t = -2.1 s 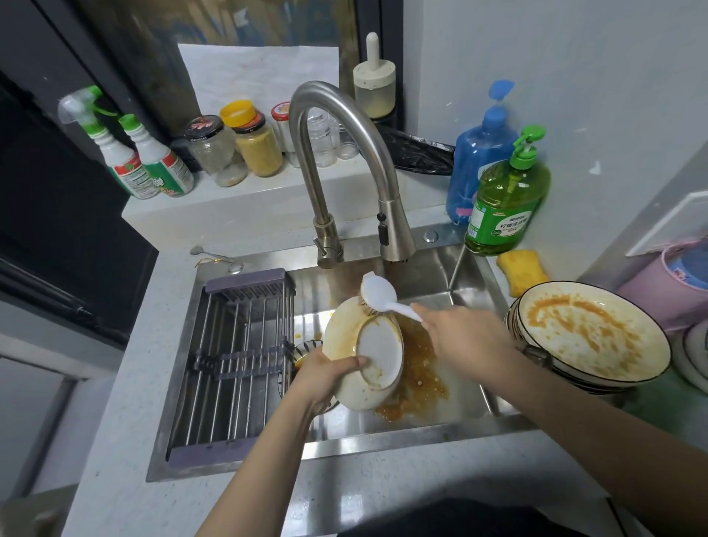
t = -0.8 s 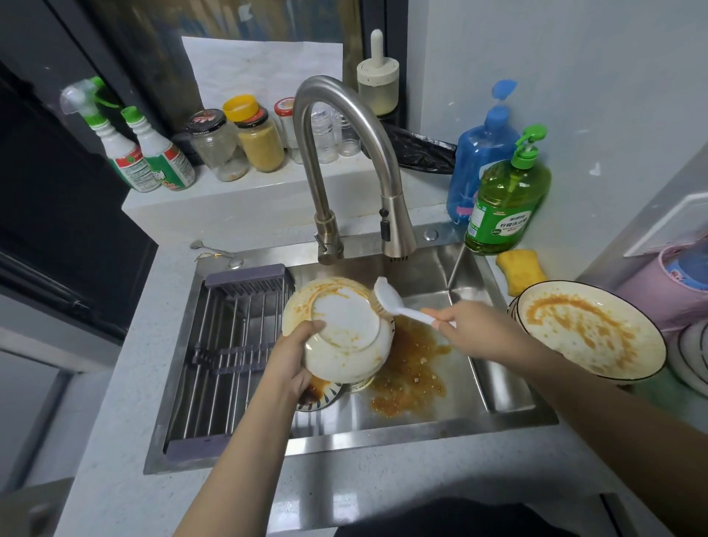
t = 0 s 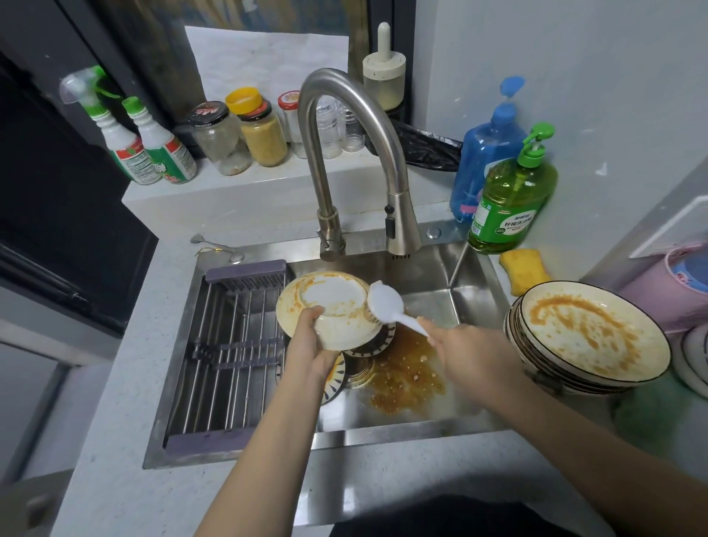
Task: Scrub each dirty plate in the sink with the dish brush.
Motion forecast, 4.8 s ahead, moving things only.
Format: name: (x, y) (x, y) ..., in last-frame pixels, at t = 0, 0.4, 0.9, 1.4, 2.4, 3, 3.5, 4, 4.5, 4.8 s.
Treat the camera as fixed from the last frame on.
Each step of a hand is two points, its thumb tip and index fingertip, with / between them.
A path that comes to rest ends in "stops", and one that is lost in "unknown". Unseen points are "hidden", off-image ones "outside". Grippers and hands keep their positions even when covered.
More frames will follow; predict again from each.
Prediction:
white dish brush with dark grip: (412, 323) (373, 343) (400, 324) (422, 316) (402, 318) (424, 330) (541, 328) outside outside outside
cream plate with dark striped rim: (329, 310) (333, 305) (325, 306) (334, 306) (359, 332) (382, 335) (427, 311) (535, 298) (564, 316) (568, 319)
left hand: (332, 306)/(332, 302) (333, 300)/(337, 304) (324, 301)/(326, 301) (325, 304)/(327, 301) (348, 334)/(356, 324) (377, 337)/(380, 328) (443, 340)/(437, 332) (555, 350)/(583, 330) (575, 363)/(598, 350) (606, 369)/(594, 354)
right hand: (432, 329)/(412, 302) (414, 376)/(382, 335) (429, 335)/(407, 301) (442, 323)/(427, 297) (428, 320)/(401, 304) (456, 334)/(430, 318) (567, 347)/(546, 321) outside outside outside

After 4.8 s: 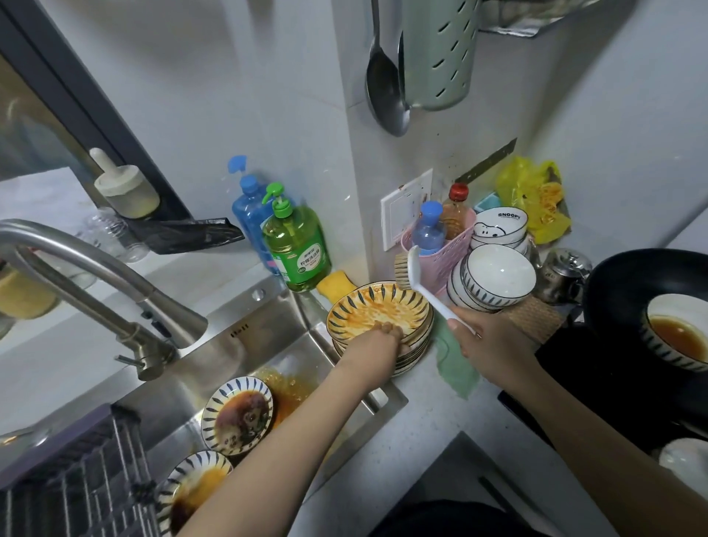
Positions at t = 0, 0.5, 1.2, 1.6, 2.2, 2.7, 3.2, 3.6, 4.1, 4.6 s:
white dish brush with dark grip: (434, 300) (395, 312) (259, 385) (234, 426) (241, 429) (237, 413) (260, 413) (250, 426) (244, 407) (228, 408)
cream plate with dark striped rim: (378, 313) (395, 313) stops
cream plate with dark striped rim: (191, 487) (191, 487) (191, 487) (166, 484) (186, 490) (194, 455) (181, 462) (170, 458) (182, 448) (183, 446)
left hand: (399, 343)/(393, 335) (380, 340)/(375, 321) (230, 418)/(241, 429) (223, 464)/(241, 467) (236, 487)/(243, 479) (247, 463)/(249, 456) (182, 484)/(190, 497) (156, 460)/(157, 477) (144, 478)/(181, 460) (138, 469)/(179, 453)
right hand: (452, 315)/(441, 304) (409, 326)/(402, 314) (272, 389)/(271, 396) (238, 426)/(242, 430) (243, 428)/(248, 427) (244, 412)/(246, 418) (270, 412)/(270, 416) (261, 426)/(254, 426) (260, 394)/(243, 400) (255, 390)/(233, 395)

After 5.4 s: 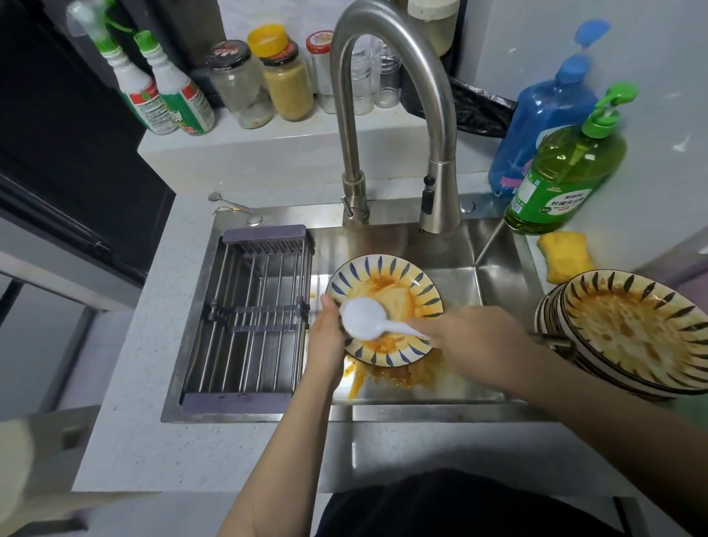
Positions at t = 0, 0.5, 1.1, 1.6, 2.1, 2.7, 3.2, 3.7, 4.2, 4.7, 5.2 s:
white dish brush with dark grip: (400, 328) (411, 288) (398, 291) (437, 273) (438, 285) (413, 273) (441, 279) (444, 284) (437, 326) (447, 313) (421, 291)
cream plate with dark striped rim: (385, 310) (395, 317) (400, 313) (387, 308) (378, 309) (395, 315) (379, 314) (376, 302) (380, 295) (382, 297) (400, 308)
left hand: (327, 293)/(351, 298) (343, 288)/(364, 299) (345, 294)/(367, 305) (334, 287)/(352, 298) (336, 300)/(345, 300) (355, 316)/(367, 306) (332, 295)/(347, 295) (326, 291)/(342, 288) (335, 292)/(348, 288) (332, 293)/(352, 290) (351, 298)/(370, 299)
right hand: (438, 325)/(402, 311) (453, 296)/(413, 266) (460, 327)/(416, 298) (467, 280)/(432, 252) (470, 279)/(436, 265) (446, 264)/(404, 245) (469, 262)/(434, 254) (478, 280)/(449, 274) (464, 312)/(456, 319) (461, 301)/(443, 306) (455, 288)/(423, 281)

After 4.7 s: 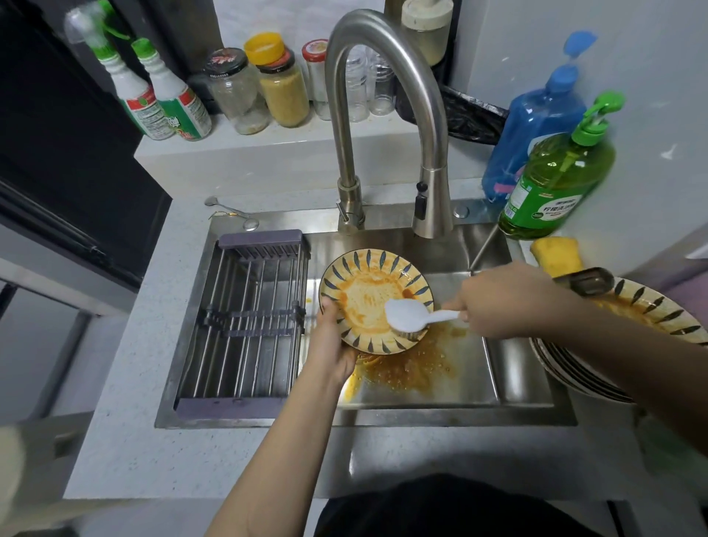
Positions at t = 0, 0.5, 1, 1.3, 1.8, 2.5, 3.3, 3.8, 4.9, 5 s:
white dish brush with dark grip: (440, 317) (414, 295) (427, 329) (402, 309) (436, 320) (430, 313) (444, 290) (421, 293) (403, 302) (420, 285)
cream plate with dark striped rim: (376, 301) (394, 312) (377, 309) (391, 312) (376, 318) (355, 325) (394, 325) (378, 328) (367, 331) (370, 326)
left hand: (327, 297)/(346, 294) (346, 302)/(365, 303) (327, 297)/(352, 296) (338, 294)/(360, 297) (325, 297)/(350, 300) (302, 306)/(330, 312) (395, 365)/(383, 336) (387, 343)/(374, 336) (375, 334)/(369, 325) (378, 335)/(371, 326)
right hand: (453, 305)/(436, 310) (448, 292)/(417, 285) (452, 313)/(421, 313) (435, 304)/(398, 292) (464, 303)/(433, 299) (448, 326)/(430, 300) (423, 314)/(425, 311) (436, 303)/(428, 286) (430, 300)/(406, 281) (447, 288)/(423, 270)

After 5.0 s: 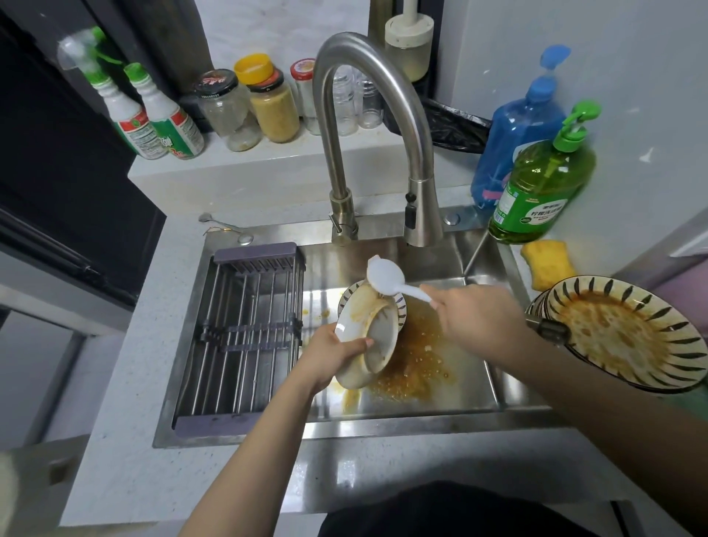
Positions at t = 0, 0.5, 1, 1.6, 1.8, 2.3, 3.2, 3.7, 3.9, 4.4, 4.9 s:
white dish brush with dark grip: (414, 292) (413, 298) (415, 305) (406, 299) (384, 315) (400, 311) (382, 295) (394, 297) (387, 326) (391, 326) (395, 325)
cream plate with dark striped rim: (366, 335) (368, 331) (373, 338) (360, 336) (362, 337) (365, 344) (321, 334) (301, 296) (312, 302) (327, 301) (333, 302)
left hand: (375, 344)/(367, 335) (368, 334)/(363, 319) (368, 347)/(370, 334) (364, 344)/(359, 335) (362, 347)/(358, 340) (373, 351)/(362, 341) (314, 340)/(316, 329) (291, 292)/(299, 286) (302, 294)/(311, 287) (323, 299)/(331, 291) (334, 299)/(340, 295)
right hand: (440, 294)/(415, 278) (435, 303)/(419, 286) (404, 338)/(406, 293) (425, 299)/(406, 282) (411, 309)/(388, 290) (425, 309)/(400, 295) (399, 296)/(387, 296) (407, 307)/(402, 294) (405, 331)/(393, 312) (411, 336)/(398, 308) (421, 337)/(404, 302)

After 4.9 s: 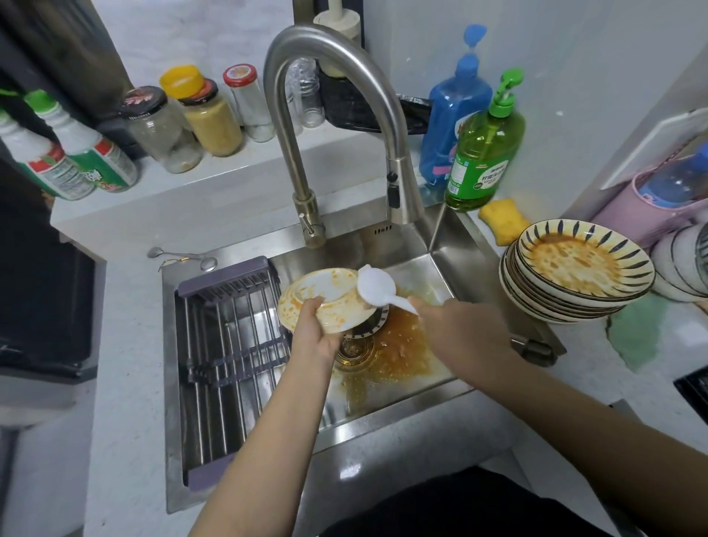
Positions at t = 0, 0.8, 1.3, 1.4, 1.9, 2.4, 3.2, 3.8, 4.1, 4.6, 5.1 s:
white dish brush with dark grip: (403, 303) (395, 315) (416, 286) (394, 304) (412, 302) (409, 312) (656, 241) (678, 234) (649, 247) (563, 256) (431, 295)
cream plate with dark striped rim: (329, 301) (323, 299) (339, 301) (347, 306) (353, 307) (365, 319) (549, 243) (590, 258) stops
left hand: (331, 297)/(332, 293) (321, 296)/(323, 287) (333, 303)/(336, 293) (343, 309)/(346, 296) (347, 312)/(348, 294) (363, 325)/(365, 308) (508, 285)/(559, 249) (602, 297)/(602, 265) (615, 298)/(596, 263) (504, 272)/(493, 260) (377, 314)/(377, 322)
right hand: (431, 308)/(405, 280) (417, 317)/(402, 290) (439, 291)/(423, 275) (415, 299)/(395, 282) (433, 294)/(416, 286) (427, 319)/(413, 298) (665, 273)/(663, 242) (698, 259)/(685, 234) (668, 267)/(651, 245) (576, 272)/(560, 248) (444, 304)/(438, 292)

